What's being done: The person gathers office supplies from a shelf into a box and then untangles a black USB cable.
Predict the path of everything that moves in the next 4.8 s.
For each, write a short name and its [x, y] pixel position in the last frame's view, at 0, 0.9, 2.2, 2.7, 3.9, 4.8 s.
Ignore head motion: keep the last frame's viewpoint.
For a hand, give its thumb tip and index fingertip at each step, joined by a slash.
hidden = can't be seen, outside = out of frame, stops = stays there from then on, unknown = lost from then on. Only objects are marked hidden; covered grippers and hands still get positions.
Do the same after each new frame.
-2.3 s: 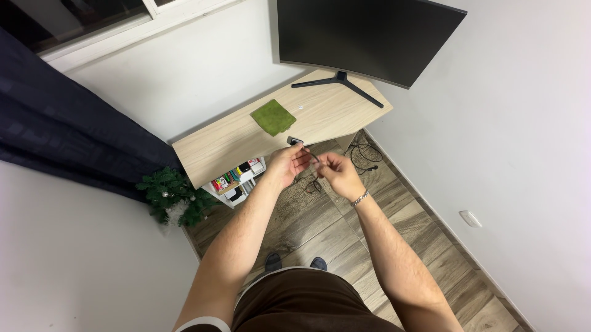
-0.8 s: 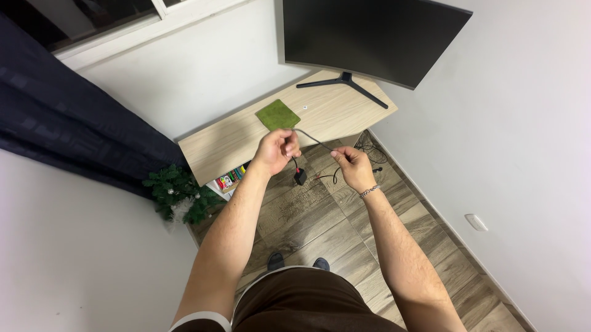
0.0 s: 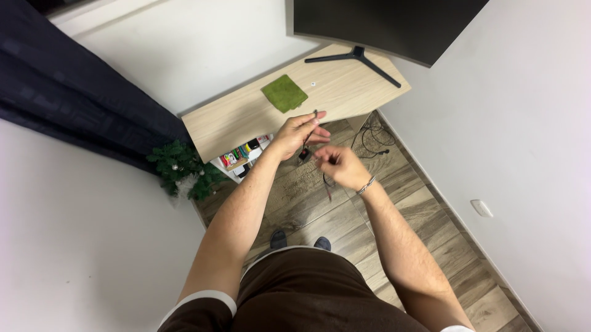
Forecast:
black USB cable with red connectors and charger plug: [311, 146] [328, 145] [308, 139] [318, 142] [326, 139] [318, 140]
left hand: [316, 120]/[322, 110] [324, 126]/[320, 140] [302, 106]/[313, 101] [317, 128]/[324, 124] [317, 122]/[316, 136] [305, 112]/[305, 124]
right hand: [318, 169]/[315, 165] [334, 126]/[331, 140] [312, 161]/[311, 162] [321, 147]/[318, 147] [335, 124]/[333, 144] [327, 136]/[325, 137]

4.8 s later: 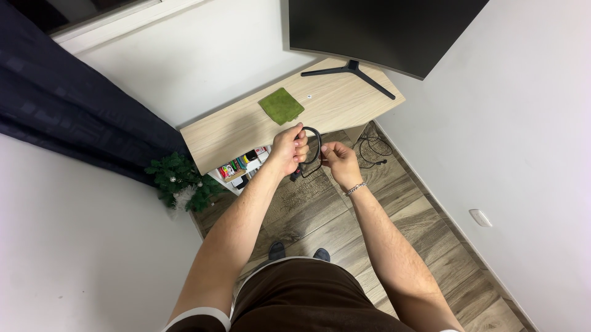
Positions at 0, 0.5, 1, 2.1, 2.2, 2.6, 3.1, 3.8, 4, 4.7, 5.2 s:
black USB cable with red connectors and charger plug: [314, 151] [315, 150] [315, 151] [312, 143] [311, 141] [313, 149] [316, 153] [319, 146] [320, 146] [325, 150] [326, 148]
left hand: [301, 124]/[301, 136] [307, 128]/[310, 141] [308, 128]/[312, 141] [295, 119]/[299, 131] [294, 117]/[298, 130] [303, 125]/[307, 139] [313, 135]/[316, 148] [310, 142]/[317, 144] [321, 138]/[323, 145] [316, 153]/[321, 149] [312, 143]/[313, 147]
right hand: [322, 147]/[321, 148] [323, 146]/[316, 148] [314, 149]/[318, 148] [337, 141]/[332, 144] [331, 146]/[327, 149] [322, 155]/[319, 151] [319, 154]/[318, 158] [326, 146]/[324, 147] [324, 145]/[321, 146] [334, 136]/[331, 144] [347, 133]/[344, 142]

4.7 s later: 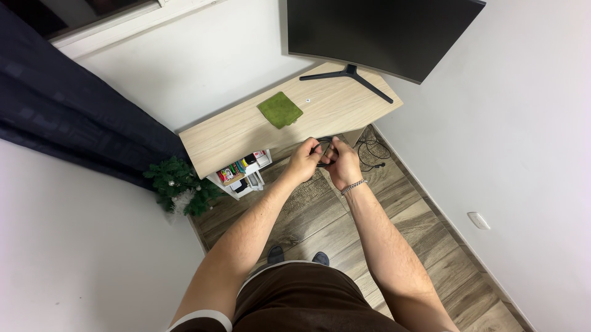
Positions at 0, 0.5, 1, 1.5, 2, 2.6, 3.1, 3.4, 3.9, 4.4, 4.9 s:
black USB cable with red connectors and charger plug: [325, 153] [326, 151] [327, 150] [326, 152] [325, 154] [318, 157] [317, 159] stops
left hand: [316, 156]/[321, 152] [312, 146]/[313, 149] [315, 146]/[317, 141] [314, 145]/[314, 139] [318, 146]/[321, 145] stops
right hand: [333, 139]/[330, 146] [347, 136]/[344, 145] [348, 136]/[340, 142] [344, 136]/[338, 141] [339, 136]/[334, 141] [325, 160]/[322, 154] [323, 152]/[320, 157] [331, 147]/[329, 158] [333, 148]/[330, 158] [333, 150]/[331, 155] [329, 149]/[327, 148]

